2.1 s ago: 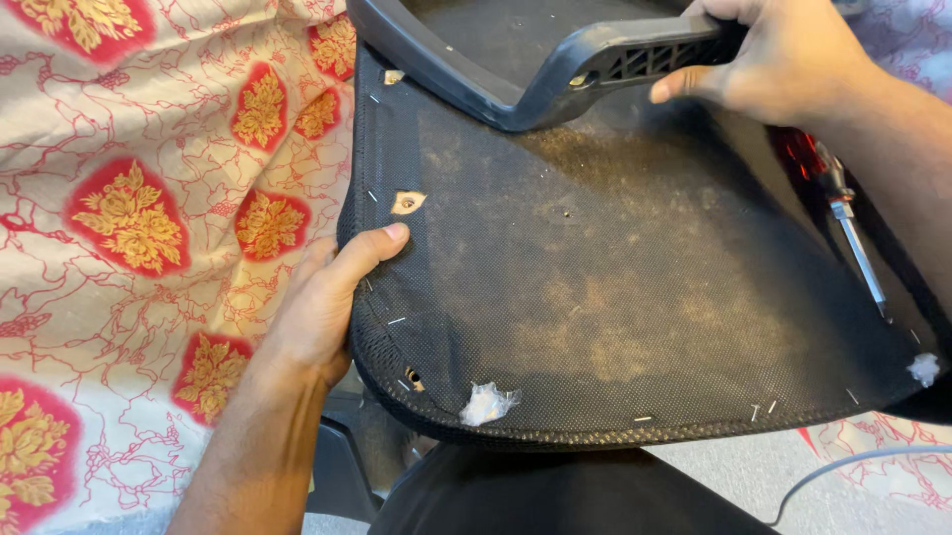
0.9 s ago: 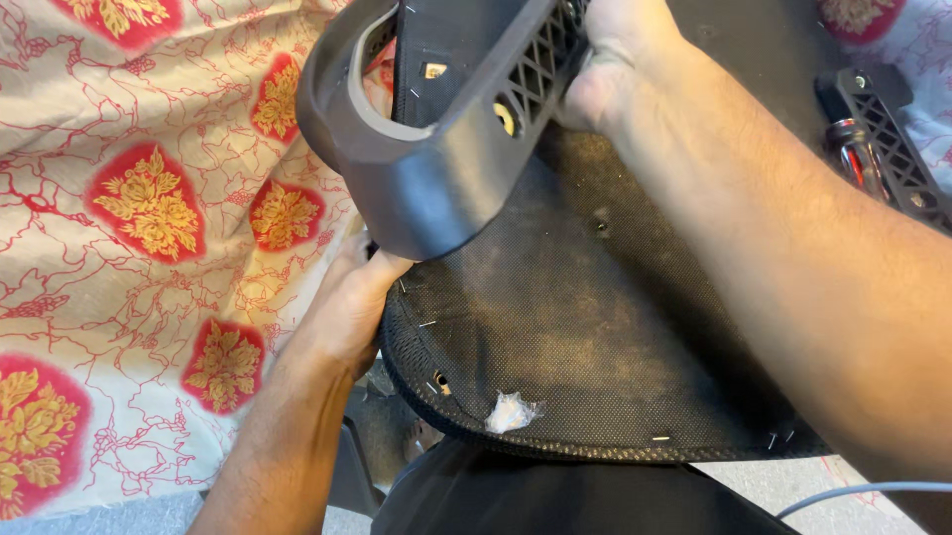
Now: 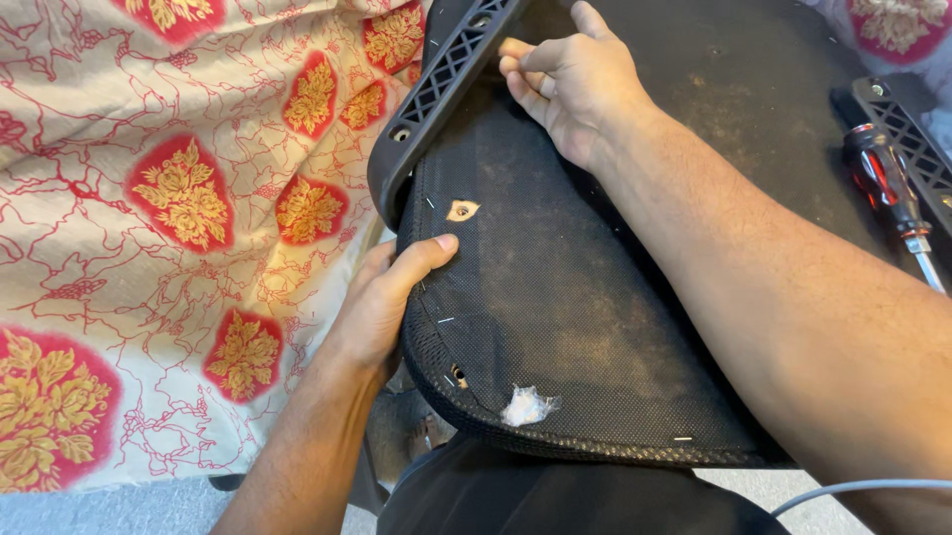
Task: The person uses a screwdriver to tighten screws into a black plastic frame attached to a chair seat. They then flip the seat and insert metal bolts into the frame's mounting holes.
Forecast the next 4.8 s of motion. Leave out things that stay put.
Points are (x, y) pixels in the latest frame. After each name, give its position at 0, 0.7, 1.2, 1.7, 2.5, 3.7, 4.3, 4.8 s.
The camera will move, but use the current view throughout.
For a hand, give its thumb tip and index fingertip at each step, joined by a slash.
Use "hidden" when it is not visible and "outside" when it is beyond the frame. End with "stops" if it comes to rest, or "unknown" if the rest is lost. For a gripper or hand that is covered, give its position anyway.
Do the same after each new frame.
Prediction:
black plastic armrest frame: (439, 82) (429, 88) (429, 88) (429, 88) (459, 90) (483, 218) (490, 235) (486, 224)
black fabric chair seat: (647, 238) (674, 235) (684, 239) (691, 236) (704, 237) (719, 243) (703, 246) (692, 251)
left hand: (442, 242)/(464, 246) (445, 244)/(461, 250) (453, 238)/(476, 231) (466, 220)/(490, 225) (429, 94)/(423, 140) (472, 322)/(415, 350) (528, 389)/(446, 341) (392, 237)/(432, 265)
right hand: (527, 53)/outside (544, 288)/(562, 149) (850, 477)/(743, 457) (722, 362)/(668, 340) (733, 368)/(692, 336) (740, 365)/(693, 333) (739, 366)/(704, 331) (729, 365)/(691, 338)

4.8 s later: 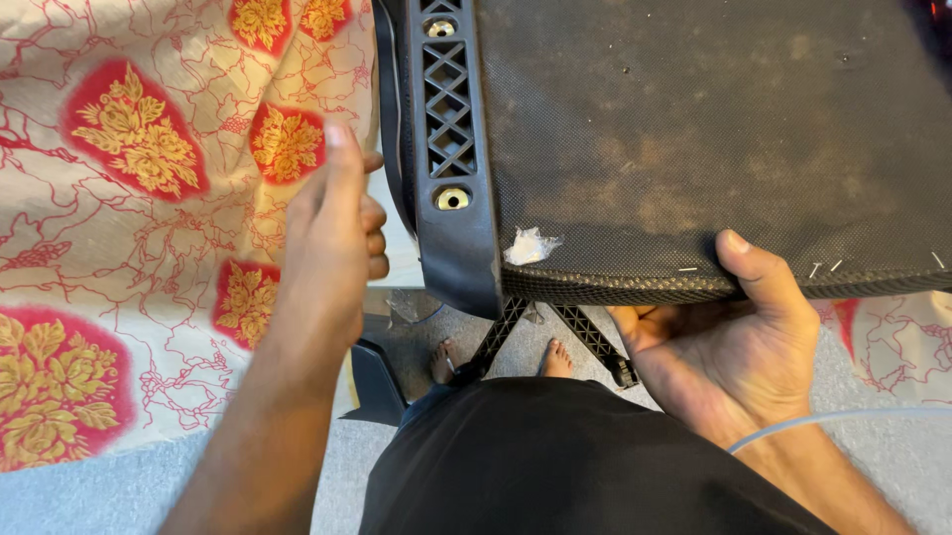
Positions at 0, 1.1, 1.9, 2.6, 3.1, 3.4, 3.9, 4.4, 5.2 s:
black plastic armrest frame: (448, 111) (447, 108) (442, 63) (449, 117) (454, 126) (463, 138) (464, 137) (459, 138) (479, 127)
black fabric chair seat: (684, 111) (681, 109) (675, 69) (656, 106) (651, 118) (647, 119) (654, 113) (654, 115) (686, 129)
left hand: (337, 132)/(393, 169) (387, 19)/(480, 47) (379, 27)/(456, 56) (388, 24)/(465, 64) (400, 37)/(469, 51) (402, 40)/(468, 56) (406, 47)/(470, 60) (402, 40)/(469, 56) (423, 39)/(489, 64)
right hand: (726, 234)/(682, 216) (674, 325)/(670, 299) (438, 338)/(409, 230) (476, 328)/(467, 181) (483, 339)/(464, 208) (491, 337)/(478, 215) (502, 333)/(503, 231) (484, 358)/(512, 220) (503, 257)/(540, 186)

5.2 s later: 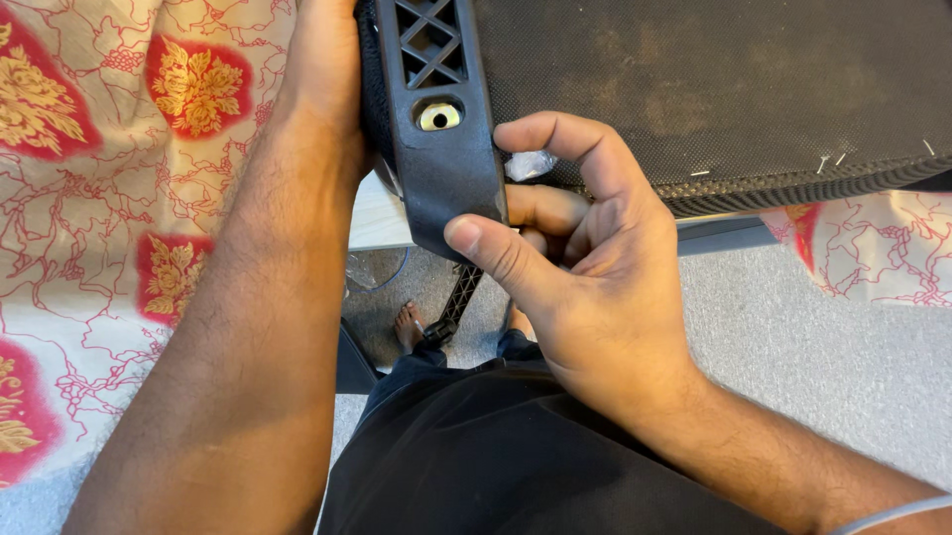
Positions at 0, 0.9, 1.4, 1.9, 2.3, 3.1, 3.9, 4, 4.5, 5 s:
black plastic armrest frame: (431, 67) (414, 71) (444, 72) (449, 73) (446, 83) (462, 86) (455, 69) stops
black fabric chair seat: (669, 67) (685, 69) (681, 69) (680, 61) (671, 61) (655, 92) (647, 86) (650, 86) (660, 88) (661, 88)
left hand: outside outside outside outside outside/(450, 16) outside/(451, 12) outside/(452, 4) outside/(452, 4) outside/(454, 10) outside/(455, 0)
right hand: (466, 229)/(507, 141) (448, 268)/(508, 204) (480, 259)/(518, 180) (483, 270)/(519, 189) (519, 295)/(532, 210) (473, 179)/(466, 190) (442, 161)/(436, 174) stops

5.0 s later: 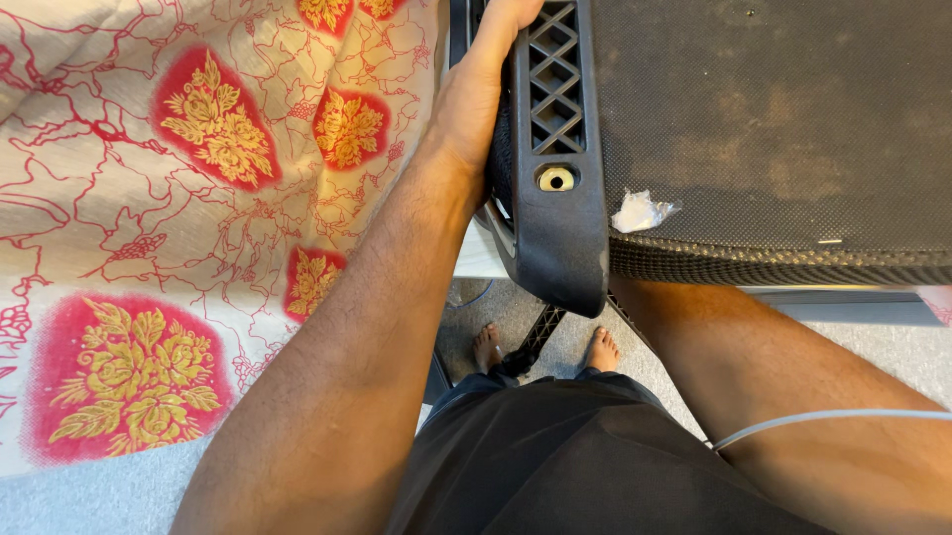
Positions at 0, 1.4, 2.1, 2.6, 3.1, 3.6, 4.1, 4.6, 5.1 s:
black plastic armrest frame: (556, 98) (552, 107) (545, 110) (526, 108) (547, 127) (559, 143) (578, 148) (568, 141) (556, 131)
black fabric chair seat: (759, 111) (752, 112) (754, 113) (752, 105) (764, 105) (752, 84) (746, 94) hidden hidden
metal bolts: hidden hidden hidden hidden (851, 275) (679, 181) (669, 193) (754, 357) hidden
left hand: (525, 11)/(553, 42) (525, 8)/(553, 50) (514, 15)/(552, 49) (522, 16)/(554, 43) (534, 41)/(560, 62) (531, 45)/(557, 59) (541, 58)/(562, 68) unknown
right hand: (524, 190)/(518, 201) (521, 203)/(516, 213) (530, 202)/(523, 210) (672, 247)/(655, 253) (932, 297)/(884, 277) (724, 185)/(704, 161) (696, 193)/(688, 170) (753, 312)/(713, 336) (666, 292)/(623, 312)

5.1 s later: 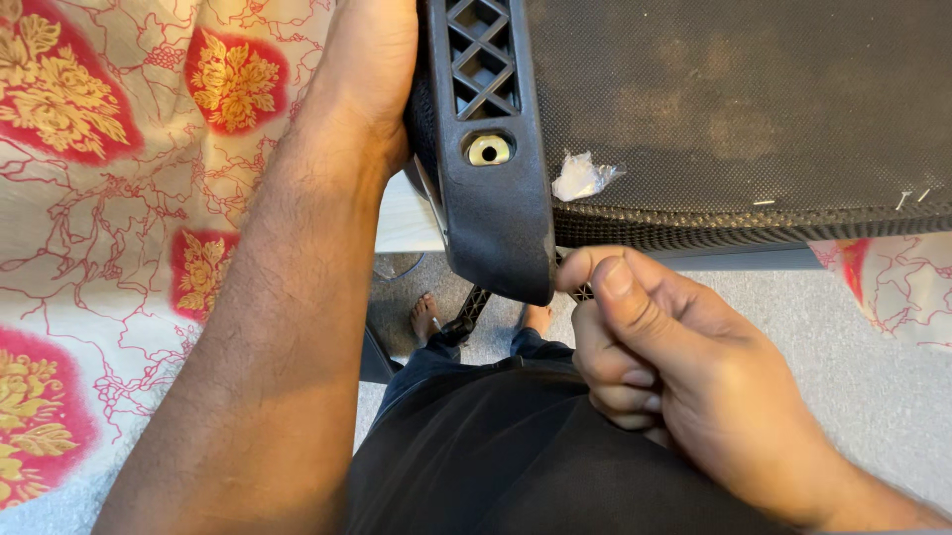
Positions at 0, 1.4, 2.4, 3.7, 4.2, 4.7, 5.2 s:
black plastic armrest frame: (485, 86) (486, 86) (505, 104) (510, 94) (500, 96) (491, 98) (484, 108)
metal bolts: hidden (598, 305) (603, 318) (634, 294) (622, 289) (606, 292) (693, 361)
right hand: (607, 273)/(561, 294) (522, 298)/(516, 285) (538, 317)/(535, 311) (564, 291)/(543, 271) (554, 286)/(534, 271) (542, 287)/(534, 268) (689, 355)/(660, 342)

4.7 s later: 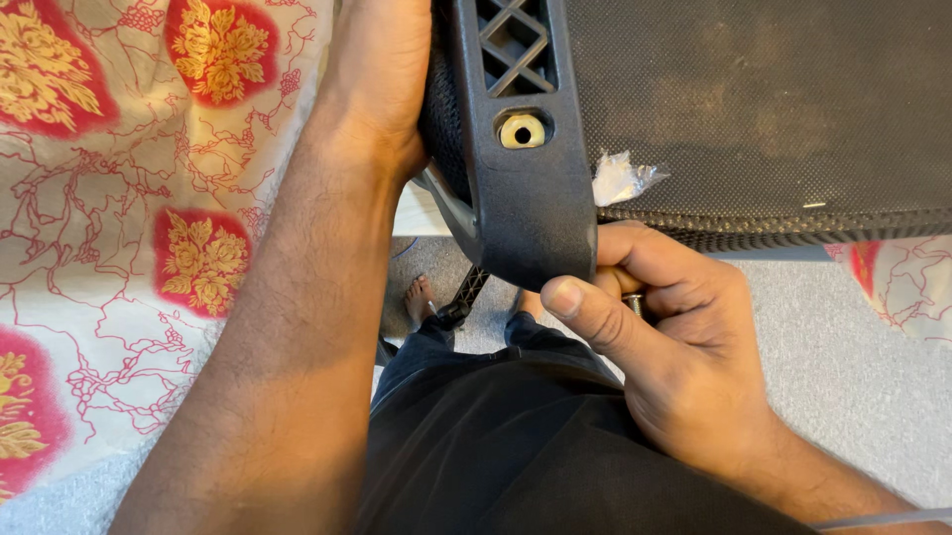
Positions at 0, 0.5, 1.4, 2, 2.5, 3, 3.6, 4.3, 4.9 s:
black plastic armrest frame: (518, 82) (505, 89) (505, 61) (497, 38) (485, 30) stops
black fabric chair seat: hidden (717, 88) (842, 27) outside outside outside stops
metal bolts: (632, 305) (710, 371) (528, 122) (512, 129) (493, 132) (489, 136) (496, 134) (491, 146) (490, 137)
right hand: (563, 296)/(553, 273) (706, 366)/(675, 349) (520, 136)/(519, 101) (516, 156)/(519, 115) (505, 161)/(502, 120) (498, 158)/(495, 134) (479, 170)/(504, 128) (497, 180)/(494, 144) (478, 173)/(518, 133)

